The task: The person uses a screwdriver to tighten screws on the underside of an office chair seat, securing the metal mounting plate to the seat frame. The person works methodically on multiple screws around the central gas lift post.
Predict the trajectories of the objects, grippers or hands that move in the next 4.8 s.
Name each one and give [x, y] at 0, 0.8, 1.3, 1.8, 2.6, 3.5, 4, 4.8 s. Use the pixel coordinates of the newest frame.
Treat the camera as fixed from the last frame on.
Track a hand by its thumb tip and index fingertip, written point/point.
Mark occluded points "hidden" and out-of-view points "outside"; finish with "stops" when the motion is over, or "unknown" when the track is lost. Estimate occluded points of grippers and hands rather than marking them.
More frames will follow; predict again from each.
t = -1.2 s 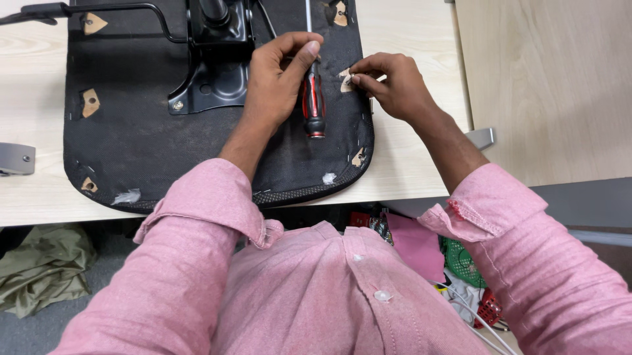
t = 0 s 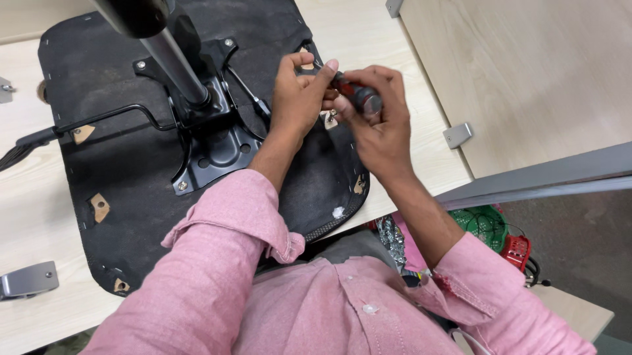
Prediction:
red and black screwdriver: [348, 89] [368, 80] [370, 82] [382, 78] [354, 52] [369, 67] [370, 69] [376, 67]
small metal screw: [331, 118] [327, 112] [332, 108] hidden hidden [343, 122] stops
left hand: [328, 70]/[315, 66] [339, 117]/[326, 110] [340, 111]/[331, 113] [342, 114]/[338, 109] [340, 116]/[336, 112] [349, 122]/[338, 121] [344, 116]/[336, 111] [348, 117]/[339, 114]
right hand: [338, 101]/[347, 78] [365, 72]/[376, 63] [363, 75]/[373, 65] [377, 66]/[386, 59] [351, 35]/outside [369, 43]/[365, 14] [361, 52]/[365, 17] [381, 56]/[382, 13]

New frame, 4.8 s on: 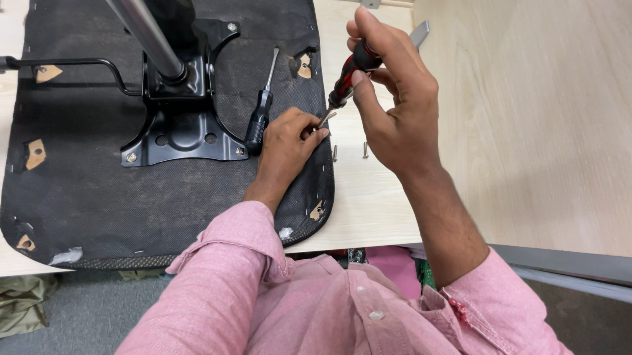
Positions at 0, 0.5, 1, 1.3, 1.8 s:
red and black screwdriver: [344, 85] [332, 79] [338, 84] [338, 78] [354, 85]
right hand: [355, 73]/[358, 24] [335, 60]/[341, 10] [325, 52]/[335, 20] [357, 55]/[354, 14] [375, 66]/[378, 29]

